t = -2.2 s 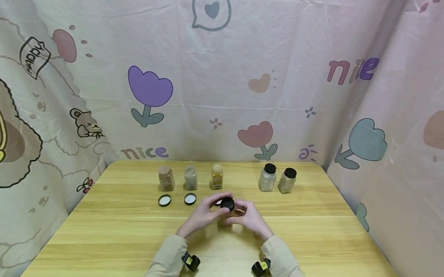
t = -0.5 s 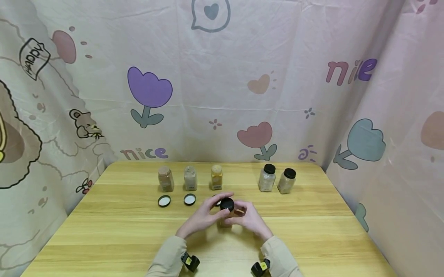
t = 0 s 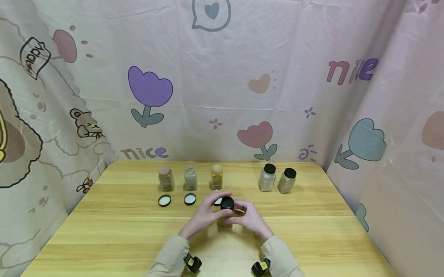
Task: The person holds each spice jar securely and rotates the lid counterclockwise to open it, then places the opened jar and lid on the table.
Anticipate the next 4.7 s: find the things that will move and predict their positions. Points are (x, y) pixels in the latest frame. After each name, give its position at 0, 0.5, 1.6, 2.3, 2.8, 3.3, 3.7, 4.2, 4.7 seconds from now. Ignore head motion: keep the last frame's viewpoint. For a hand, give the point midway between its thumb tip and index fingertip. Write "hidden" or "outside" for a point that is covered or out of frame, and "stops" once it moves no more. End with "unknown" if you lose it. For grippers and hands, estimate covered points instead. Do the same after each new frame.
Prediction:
glass jar of red spice: (226, 216) (227, 215) (227, 213) (235, 209) (240, 202) (241, 191) (241, 185) (241, 179) (240, 177)
black lid with white lining: (228, 203) (224, 199) (215, 195) (219, 201) (223, 207) (233, 209) (237, 205) (238, 202) (238, 199)
left hand: (229, 205) (226, 199) (215, 194) (220, 202) (223, 211) (232, 212) (236, 208) (236, 204) (236, 201)
right hand: (220, 215) (220, 216) (221, 214) (229, 208) (234, 201) (236, 192) (237, 183) (237, 178) (236, 176)

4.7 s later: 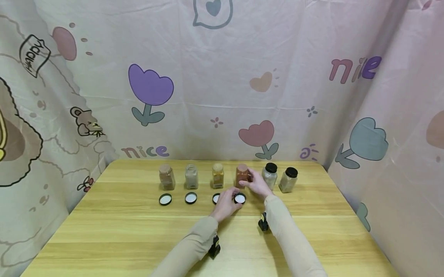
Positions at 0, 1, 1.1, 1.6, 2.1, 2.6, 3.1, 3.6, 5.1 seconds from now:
glass jar of white spice: (269, 178) (269, 178) (269, 178) (269, 178) (269, 178) (269, 178) (268, 182) (265, 191) (235, 210)
black lid with white lining: (271, 168) (271, 168) (271, 168) (271, 168) (271, 168) (271, 168) (271, 172) (269, 179) (237, 197)
left hand: (237, 200) (235, 197) (235, 197) (235, 200) (235, 204) (234, 206) (231, 206) (226, 201) (216, 194)
right hand: (237, 175) (257, 175) (260, 173) (265, 166) (266, 169) (265, 172) (264, 177) (261, 186) (226, 206)

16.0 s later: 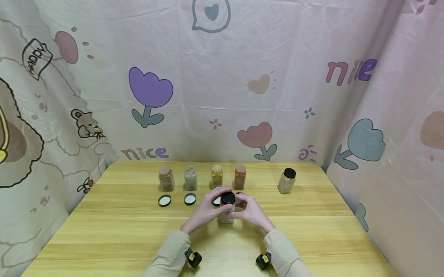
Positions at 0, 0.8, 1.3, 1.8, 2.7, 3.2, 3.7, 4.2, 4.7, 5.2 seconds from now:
glass jar of white spice: (227, 212) (227, 212) (227, 212) (227, 212) (227, 212) (227, 212) (227, 210) (228, 210) (233, 211) (240, 211)
black lid with white lining: (228, 198) (228, 198) (228, 198) (228, 197) (228, 197) (226, 196) (221, 192) (218, 195) (220, 202) (226, 209)
right hand: (222, 210) (222, 210) (221, 210) (222, 210) (222, 210) (222, 212) (222, 209) (224, 209) (229, 210) (236, 210)

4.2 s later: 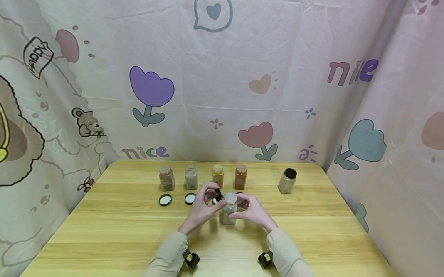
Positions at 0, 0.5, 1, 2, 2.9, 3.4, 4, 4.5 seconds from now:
glass jar of white spice: (229, 210) (234, 211) (241, 211) (257, 204) (263, 187) (262, 181) stops
black lid with white lining: (219, 195) (220, 201) (226, 208) (238, 216) (248, 215) (249, 214) (252, 210) (257, 205)
left hand: (219, 197) (220, 204) (226, 211) (238, 220) (248, 219) (249, 217) (251, 212) (256, 207)
right hand: (224, 209) (230, 210) (237, 210) (254, 202) (261, 185) (262, 178) (264, 176) (272, 177)

